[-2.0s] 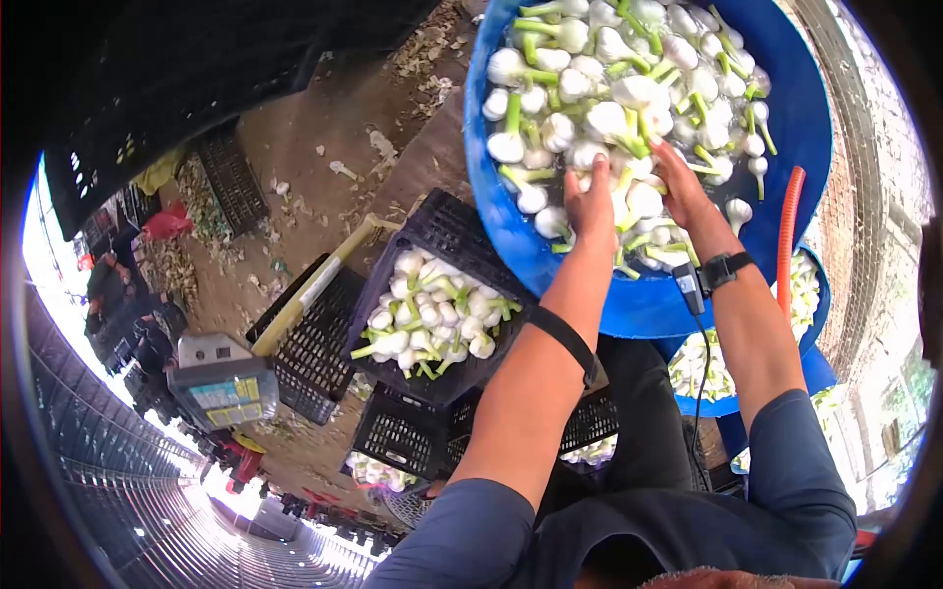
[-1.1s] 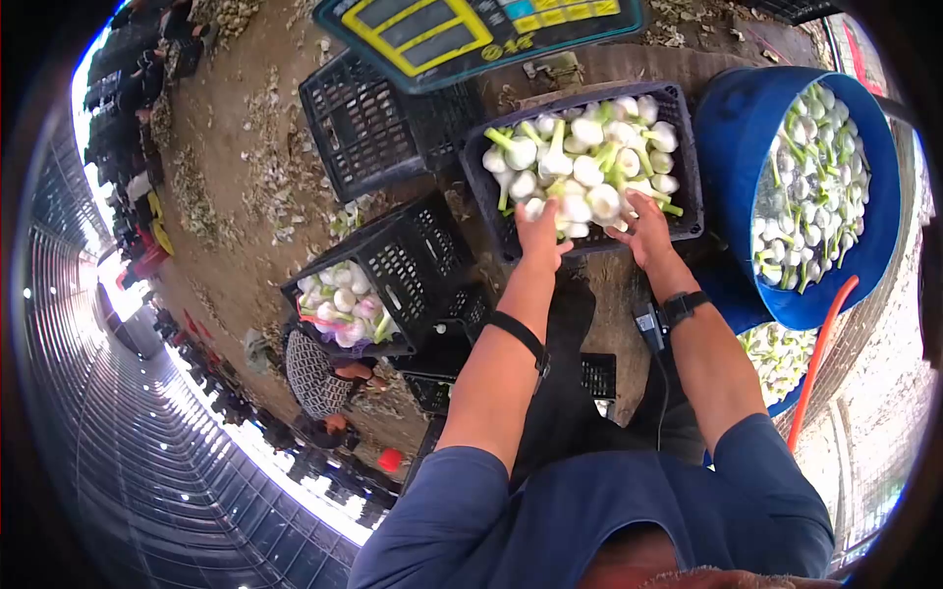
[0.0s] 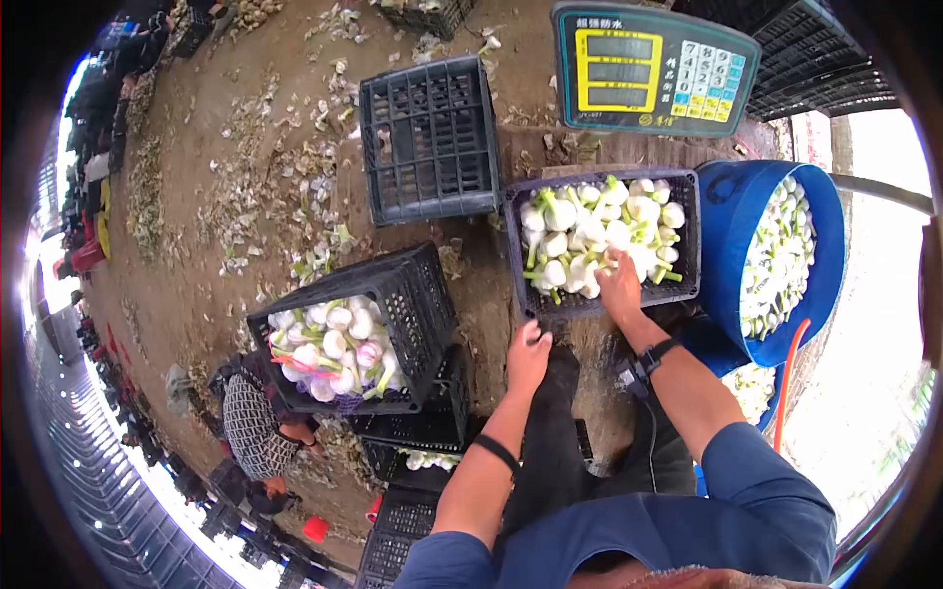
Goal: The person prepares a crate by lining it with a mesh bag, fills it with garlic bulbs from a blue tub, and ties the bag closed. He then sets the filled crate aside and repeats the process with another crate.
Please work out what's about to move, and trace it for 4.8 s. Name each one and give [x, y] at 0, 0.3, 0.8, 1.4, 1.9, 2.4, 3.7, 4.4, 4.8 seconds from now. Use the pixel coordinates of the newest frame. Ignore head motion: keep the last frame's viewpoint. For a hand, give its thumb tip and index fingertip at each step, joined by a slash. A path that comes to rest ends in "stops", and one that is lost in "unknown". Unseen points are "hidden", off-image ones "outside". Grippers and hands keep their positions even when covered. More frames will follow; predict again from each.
left hand: [549, 336]/[534, 323] [509, 388]/[499, 380] [514, 406]/[507, 400] [558, 411]/[548, 407] [556, 411]/[547, 405] [530, 434]/[522, 430] [522, 445]/[517, 440] [547, 429]/[539, 423] [548, 426]/[539, 425]
right hand: [599, 269]/[610, 252] [616, 332]/[620, 320] [771, 288]/[774, 282] [742, 247]/[742, 241] [749, 275]/[751, 261] [736, 222]/[738, 209] [692, 278]/[701, 261] [752, 288]/[757, 285] [752, 199]/[754, 196]

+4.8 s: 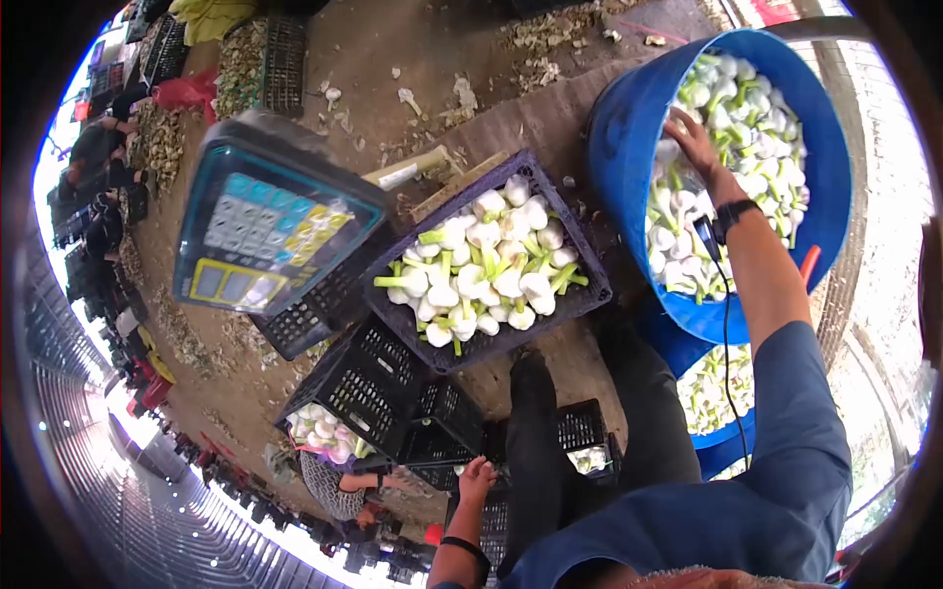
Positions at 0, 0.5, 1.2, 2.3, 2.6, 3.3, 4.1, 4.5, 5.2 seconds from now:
left hand: [488, 462]/[486, 457] [493, 458]/[491, 452] [477, 478]/[476, 469] [460, 486]/[462, 478] [461, 489]/[463, 481] [478, 493]/[479, 484] [496, 524]/[495, 514] [536, 540]/[534, 531] [569, 540]/[571, 535]
right hand: [661, 126]/[674, 111] [641, 173]/[633, 177] [525, 270]/[518, 234] [513, 402]/[516, 386] [483, 388]/[487, 365] [532, 388]/[538, 362] [715, 423]/[717, 417] [675, 396]/[682, 375] [457, 299]/[428, 288]

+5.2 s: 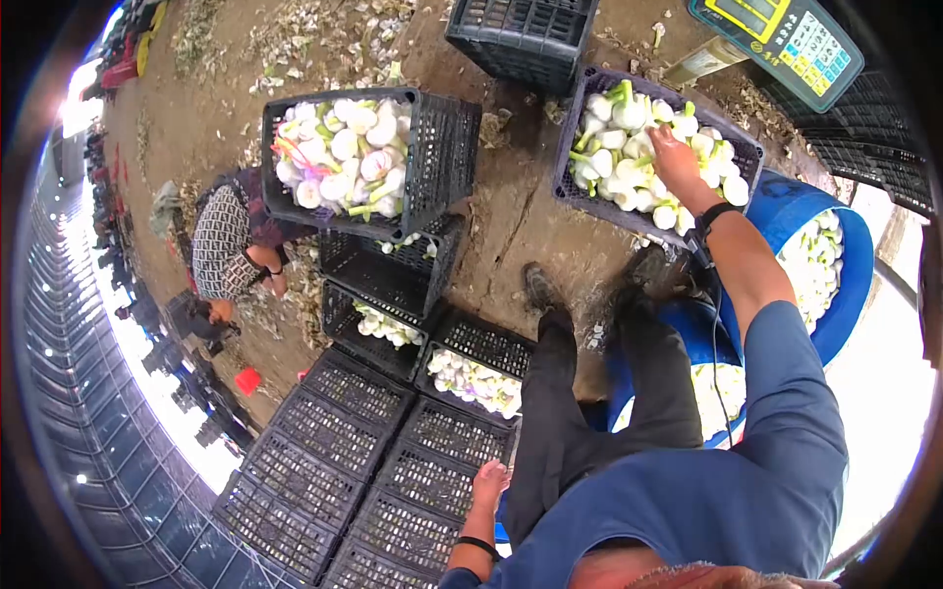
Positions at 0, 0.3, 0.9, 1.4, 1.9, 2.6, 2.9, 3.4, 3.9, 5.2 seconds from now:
red plastic string: hidden hidden hidden hidden outside outside outside [418, 521] [768, 320] [737, 237]
white garlic bulb: [659, 140] [775, 216] hidden hidden hidden hidden hidden hidden hidden hidden
left hand: [502, 467]/[502, 463] [497, 451]/[494, 443] [470, 446]/[469, 435] [495, 488]/[495, 480] outside/[420, 585] outside outside [462, 558]/[476, 546] [588, 422]/[584, 404] [545, 160]/[546, 167]
right hand: [659, 158]/[650, 129] [768, 230]/[790, 202] [708, 352]/[715, 343] [724, 296]/[736, 292] [609, 205]/[603, 192] [534, 375]/[536, 364] [462, 456]/[469, 430] [428, 568]/[426, 545] [812, 300]/[798, 288] [737, 243]/[731, 237]

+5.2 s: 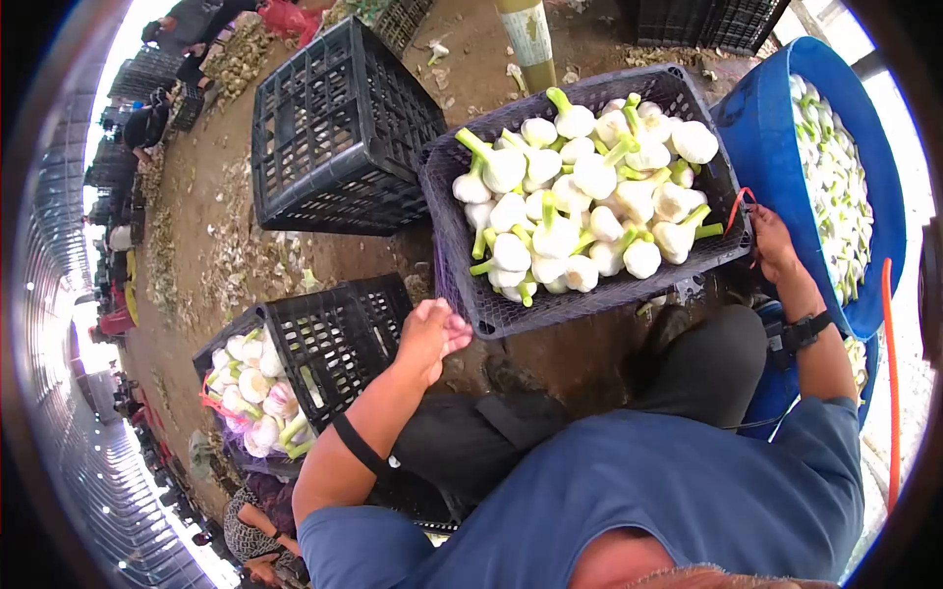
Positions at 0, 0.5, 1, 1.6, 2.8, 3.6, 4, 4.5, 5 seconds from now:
red plastic string: [741, 202] [740, 199] [738, 213] [737, 215] [712, 97] [698, 86] [684, 72] [682, 84] [793, 105]
left hand: [445, 300]/[454, 307] [474, 329]/[469, 322] [473, 333]/[469, 324] [247, 158]/[255, 178] [422, 203]/[441, 215] [385, 146]/[393, 150] [426, 218]/[422, 215] [479, 324]/[452, 285] [445, 300]/[407, 257]
right hand: [747, 208]/[735, 209] [758, 210]/[750, 222] [755, 221]/[742, 214] [753, 226]/[744, 224] [711, 93]/[705, 104] [689, 62]/[689, 74] [683, 66]/[685, 79] [677, 74]/[674, 73] [797, 68]/[785, 71]

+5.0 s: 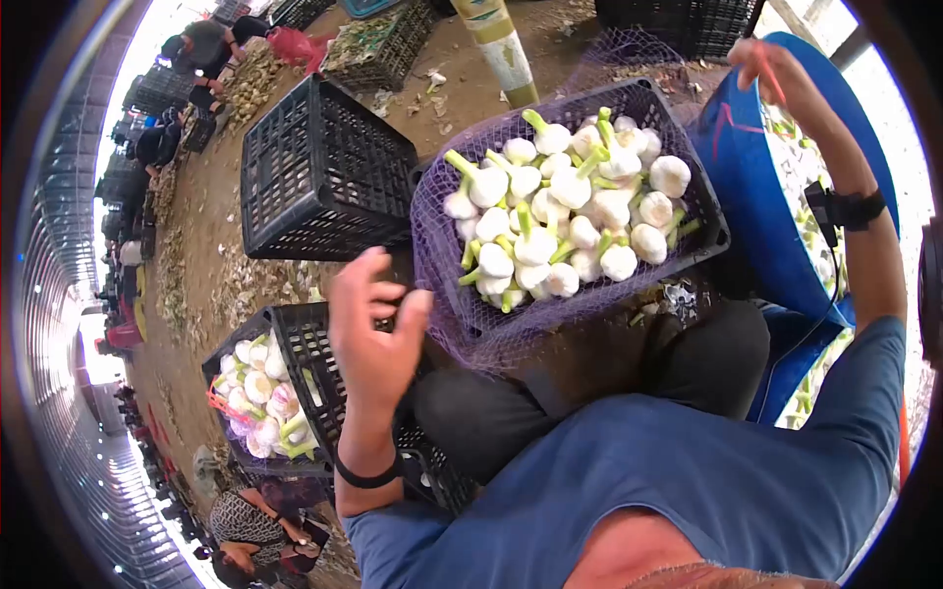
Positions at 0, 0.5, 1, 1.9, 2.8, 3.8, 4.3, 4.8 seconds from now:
red plastic string: [751, 96] [684, 196] [684, 181] [687, 232] hidden hidden hidden hidden
left hand: [422, 290]/[389, 252] [617, 332]/[629, 318] [611, 292]/[606, 285] [603, 177]/[594, 177] [628, 187]/[628, 179] [575, 188]/[575, 178] [519, 300]/[510, 255] [568, 235]/[552, 203]
right hand: [749, 59]/[738, 64] [674, 181]/[671, 170] [687, 191]/[682, 182] [662, 200]/[659, 195] [598, 201]/[593, 191] [589, 192]/[570, 175] [583, 170]/[581, 170] [588, 174]/[581, 174]

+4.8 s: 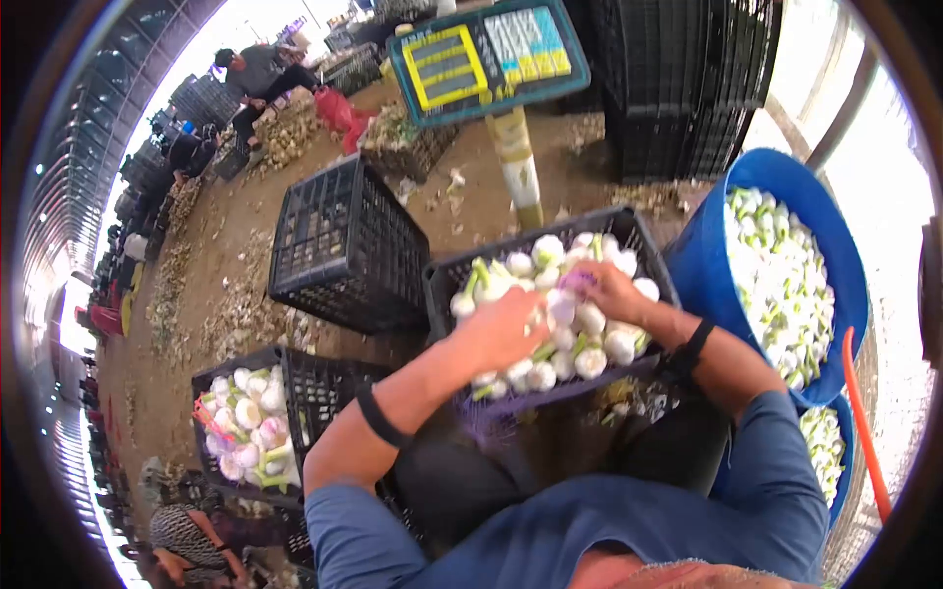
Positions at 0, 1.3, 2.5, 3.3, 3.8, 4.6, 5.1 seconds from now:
red plastic string: hidden hidden [633, 312] hidden hidden [642, 260] [600, 191]
left hand: [548, 329]/[539, 304] [535, 345]/[518, 267] [507, 345]/[507, 336] [555, 327]/[528, 247] [572, 277]/[580, 263] [587, 276]/[589, 279] [587, 282]/[592, 261]
right hand: [571, 284]/[566, 284] [556, 285]/[564, 295] [566, 263]/[573, 272] [563, 276]/[568, 285] [570, 272]/[572, 236] [615, 216]/[613, 223] [583, 181]/[575, 178]

